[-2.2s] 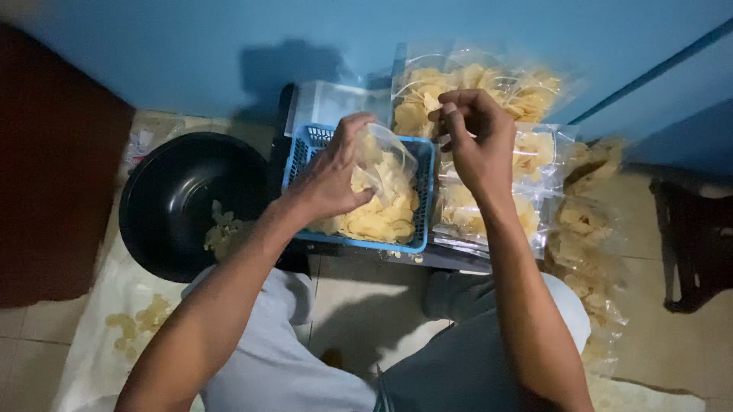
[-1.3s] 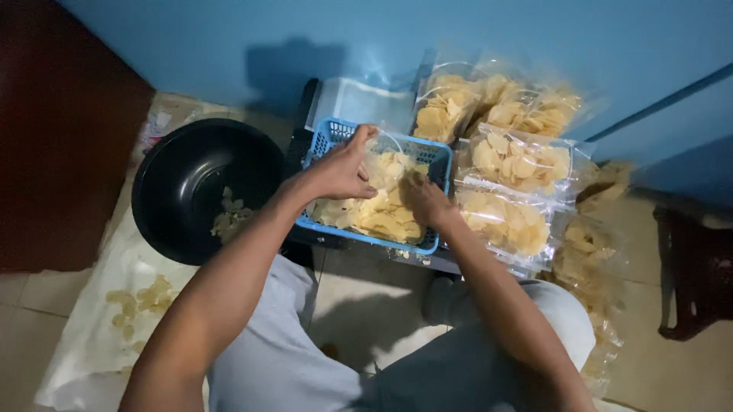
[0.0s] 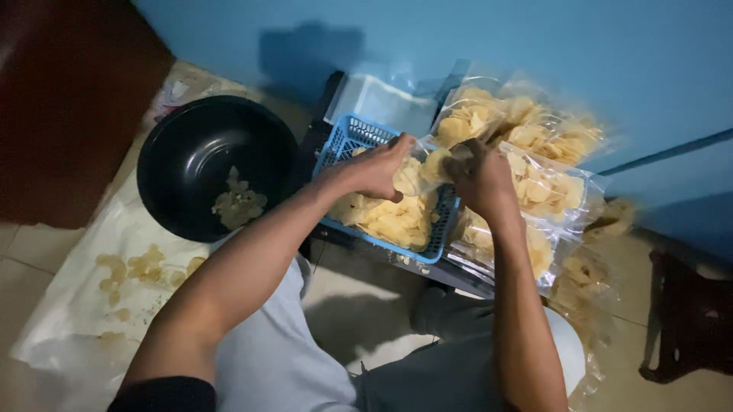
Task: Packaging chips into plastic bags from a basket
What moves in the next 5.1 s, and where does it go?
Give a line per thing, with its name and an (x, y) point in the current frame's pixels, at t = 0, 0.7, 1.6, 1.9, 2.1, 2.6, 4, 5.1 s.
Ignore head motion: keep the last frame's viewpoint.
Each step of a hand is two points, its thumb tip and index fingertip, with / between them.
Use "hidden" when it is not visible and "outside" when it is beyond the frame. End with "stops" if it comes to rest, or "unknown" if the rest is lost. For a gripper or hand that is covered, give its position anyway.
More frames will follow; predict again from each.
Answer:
clear plastic bag of chips: (410, 169) (408, 172) (410, 171) (409, 169) (411, 171) (411, 174) (384, 129) (393, 153)
handful of yellow chips: (440, 164) (438, 165) (445, 169) (441, 166) (437, 166) (424, 175) hidden hidden
left hand: (397, 204)/(409, 148) (394, 206)/(408, 152) (395, 204)/(410, 149) (395, 205)/(409, 150) (392, 204)/(405, 153) (398, 207)/(412, 146) (407, 159)/(374, 77) (390, 188)/(397, 109)
right hand: (448, 166)/(458, 150) (441, 164)/(457, 154) (443, 169)/(444, 151) (437, 168)/(452, 151) (431, 166)/(442, 150) (440, 170)/(436, 157) (410, 202)/(410, 186) (425, 194)/(435, 190)

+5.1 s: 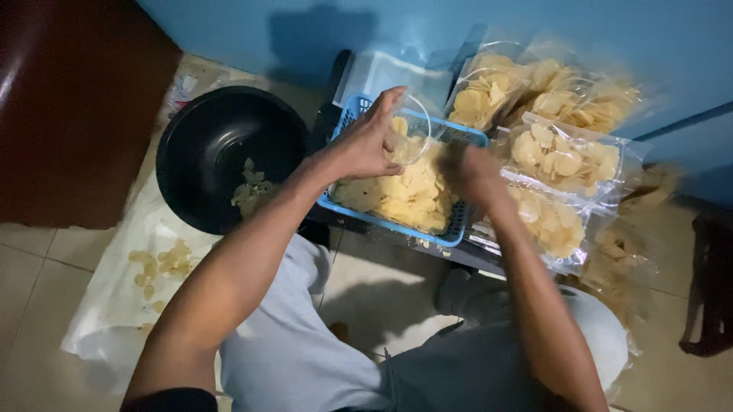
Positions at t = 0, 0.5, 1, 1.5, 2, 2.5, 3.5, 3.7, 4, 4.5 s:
clear plastic bag of chips: (405, 135) (417, 143) (423, 149) (440, 150) (377, 133) (376, 132) (380, 116) (368, 126) (386, 147) (416, 154)
handful of yellow chips: (449, 160) (449, 131) (447, 145) hidden hidden hidden hidden hidden hidden hidden
left hand: (404, 173)/(407, 88) (406, 179)/(421, 105) (412, 182)/(432, 103) (447, 188)/(439, 107) (391, 144)/(350, 89) (360, 109)/(365, 79) (411, 122)/(350, 57) (388, 151)/(342, 77) (391, 175)/(367, 101) (413, 187)/(402, 114)
right hand: (442, 176)/(453, 170) (434, 149)/(454, 121) (446, 156)/(454, 130) (461, 158)/(456, 124) (445, 99)/(441, 89) (358, 160)/(390, 112) (400, 158)/(402, 130) (431, 118)/(427, 114) (415, 151)/(403, 136) (435, 139)/(442, 133)

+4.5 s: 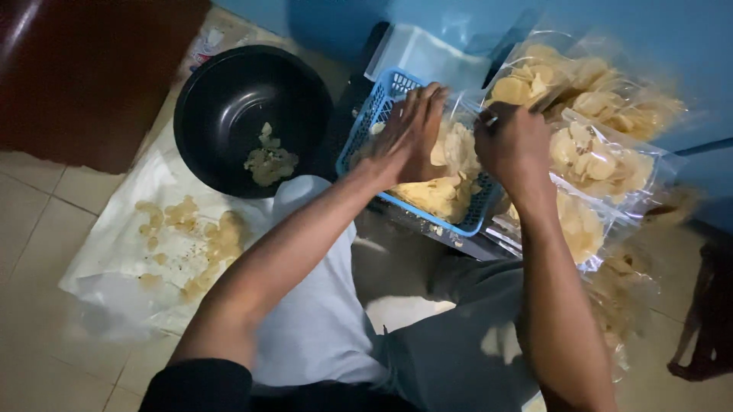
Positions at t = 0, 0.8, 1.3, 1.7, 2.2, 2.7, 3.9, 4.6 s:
clear plastic bag of chips: (454, 137) (448, 125) (450, 135) (453, 135) (432, 102) (451, 147) (428, 116) (452, 135)
left hand: (445, 171)/(449, 91) (434, 146)/(429, 71) (453, 150)/(458, 76) (456, 161)/(460, 88) (437, 121)/(425, 55) (470, 190)/(452, 85) (447, 150)/(421, 67) (461, 170)/(450, 83)
right hand: (477, 124)/(484, 119) (479, 115)/(481, 108) (449, 139)/(449, 151) (456, 119)/(463, 141) (520, 120)/(509, 117) (463, 134)/(472, 118) (445, 183)/(444, 198) (530, 131)/(535, 112)

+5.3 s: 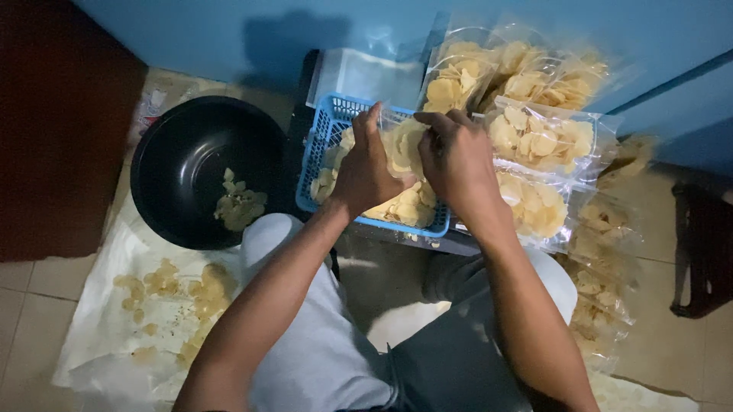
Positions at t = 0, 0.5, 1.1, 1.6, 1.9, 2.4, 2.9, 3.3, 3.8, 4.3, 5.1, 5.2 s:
clear plastic bag of chips: (397, 147) (401, 146) (379, 140) (402, 150) (407, 153) (400, 161) (408, 155) (403, 152) (360, 133) (363, 128) (367, 133) (369, 135)
handful of yellow chips: (409, 143) (408, 140) (449, 131) (409, 150) hidden hidden hidden hidden hidden hidden hidden hidden
left hand: (411, 175)/(381, 103) (421, 179)/(380, 99) (410, 159)/(351, 86) (410, 194)/(390, 102) (388, 151)/(388, 130) (392, 132)/(399, 134) (418, 194)/(404, 107) (400, 174)/(401, 106) (379, 145)/(347, 94) (383, 151)/(349, 94) stops
right hand: (430, 134)/(416, 121) (425, 118)/(427, 113) (465, 120)/(463, 112) (419, 149)/(423, 127) (431, 133)/(457, 112) (416, 152)/(412, 163) (396, 152)/(399, 125) (399, 158)/(409, 130) (419, 165)/(426, 155) (419, 165)/(432, 168) (404, 172)/(406, 161) (404, 197)/(401, 172)

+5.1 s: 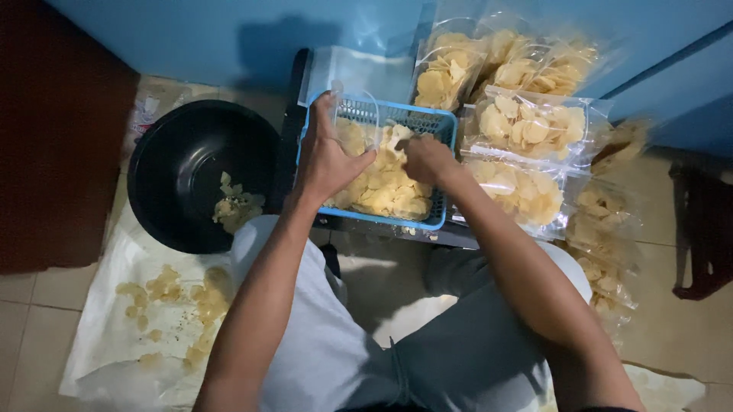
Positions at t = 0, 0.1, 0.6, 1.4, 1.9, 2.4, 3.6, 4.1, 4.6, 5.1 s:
clear plastic bag of chips: (355, 129) (357, 131) (358, 130) (363, 136) (373, 141) (355, 127) (376, 142) (386, 146) (366, 134) (359, 130)
left hand: (373, 149)/(338, 92) (371, 150)/(338, 95) (372, 153)/(341, 94) (377, 158)/(351, 98) (392, 171)/(356, 99) (375, 148)/(334, 100) (394, 170)/(359, 107) (397, 173)/(368, 111) (387, 159)/(349, 108) (383, 147)/(338, 102)
right hand: (397, 167)/(399, 156) (399, 192)/(395, 167) (402, 156)/(415, 156) (404, 180)/(409, 172) (417, 112)/(433, 89) (426, 137)/(432, 134) (429, 125)/(434, 127) (401, 112)/(392, 99) (409, 150)/(419, 145) (394, 181)/(400, 177)

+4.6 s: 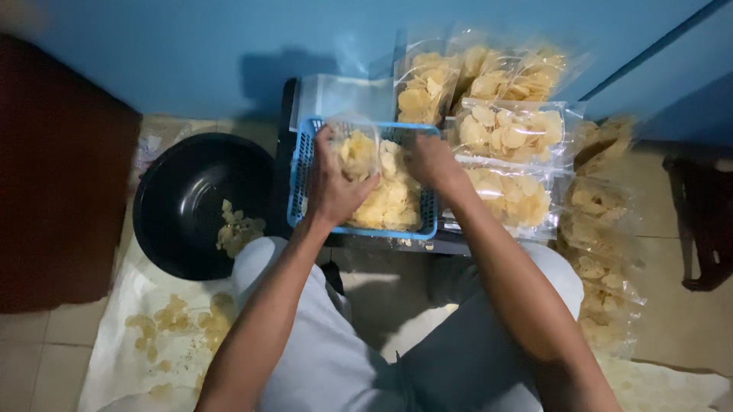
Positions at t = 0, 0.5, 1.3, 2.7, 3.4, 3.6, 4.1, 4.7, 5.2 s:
clear plastic bag of chips: (355, 151) (349, 148) (371, 158) (359, 156) (370, 159) (370, 160) (347, 142) (372, 158) (364, 155)
left hand: (377, 173)/(338, 129) (372, 163)/(328, 124) (392, 186)/(349, 128) (386, 176)/(335, 119) (393, 185)/(344, 127) (390, 186)/(347, 126) (369, 157)/(324, 115) (386, 178)/(350, 123) (385, 176)/(339, 122)
right hand: (402, 165)/(411, 159) (390, 195)/(396, 191) (393, 111)/(391, 116) (413, 173)/(416, 176) (387, 125)/(397, 142) (380, 131)/(377, 138) (418, 183)/(423, 186) (405, 207)/(408, 207) (424, 158)/(425, 131)

